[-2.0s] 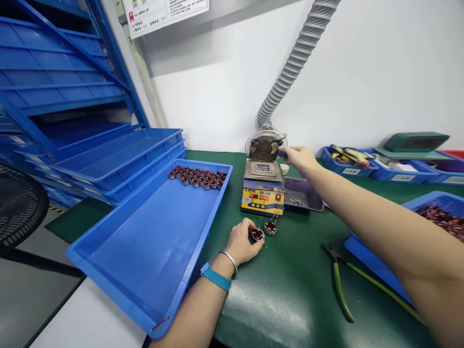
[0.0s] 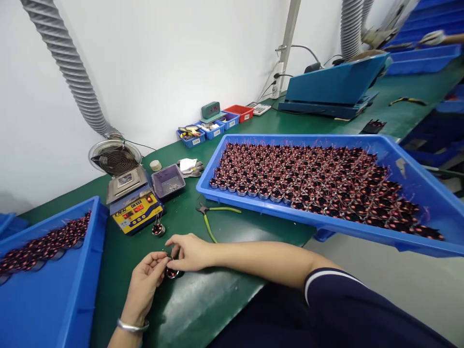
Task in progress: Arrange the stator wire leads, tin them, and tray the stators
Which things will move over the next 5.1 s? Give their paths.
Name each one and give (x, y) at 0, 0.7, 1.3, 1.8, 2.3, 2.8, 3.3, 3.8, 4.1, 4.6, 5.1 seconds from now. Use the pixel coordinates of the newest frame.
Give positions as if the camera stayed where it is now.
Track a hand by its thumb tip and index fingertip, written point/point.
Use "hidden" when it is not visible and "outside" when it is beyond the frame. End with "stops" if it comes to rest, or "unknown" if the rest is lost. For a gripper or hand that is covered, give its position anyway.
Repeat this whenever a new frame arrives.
copper-wound ring stator with wire leads: (173, 271) (168, 280) (165, 282) (166, 285) (166, 287) stops
left hand: (171, 254)/(167, 253) (166, 258)/(163, 262) (162, 262)/(160, 264) (167, 265)/(162, 266) (168, 265)/(163, 264) (169, 265)/(166, 258) (170, 262)/(166, 267) stops
right hand: (169, 266)/(166, 248) (167, 263)/(158, 254) (166, 265)/(156, 253) (165, 269)/(158, 262) (167, 260)/(170, 264) (167, 262)/(170, 266) (162, 254)/(169, 256) (157, 266)/(167, 263) (158, 265)/(168, 257) (166, 264)/(164, 267) (167, 264)/(162, 265)

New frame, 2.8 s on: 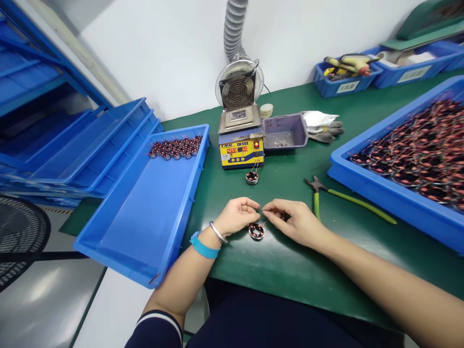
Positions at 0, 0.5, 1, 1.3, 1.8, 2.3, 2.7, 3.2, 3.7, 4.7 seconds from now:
left hand: (264, 216)/(259, 207) (264, 213)/(257, 214) (262, 212)/(260, 212) (265, 211)/(260, 213) (263, 212)/(259, 213) (264, 212)/(259, 213) (264, 213)/(260, 214) (266, 214)/(260, 215) (267, 213)/(261, 215) (269, 217)/(263, 219)

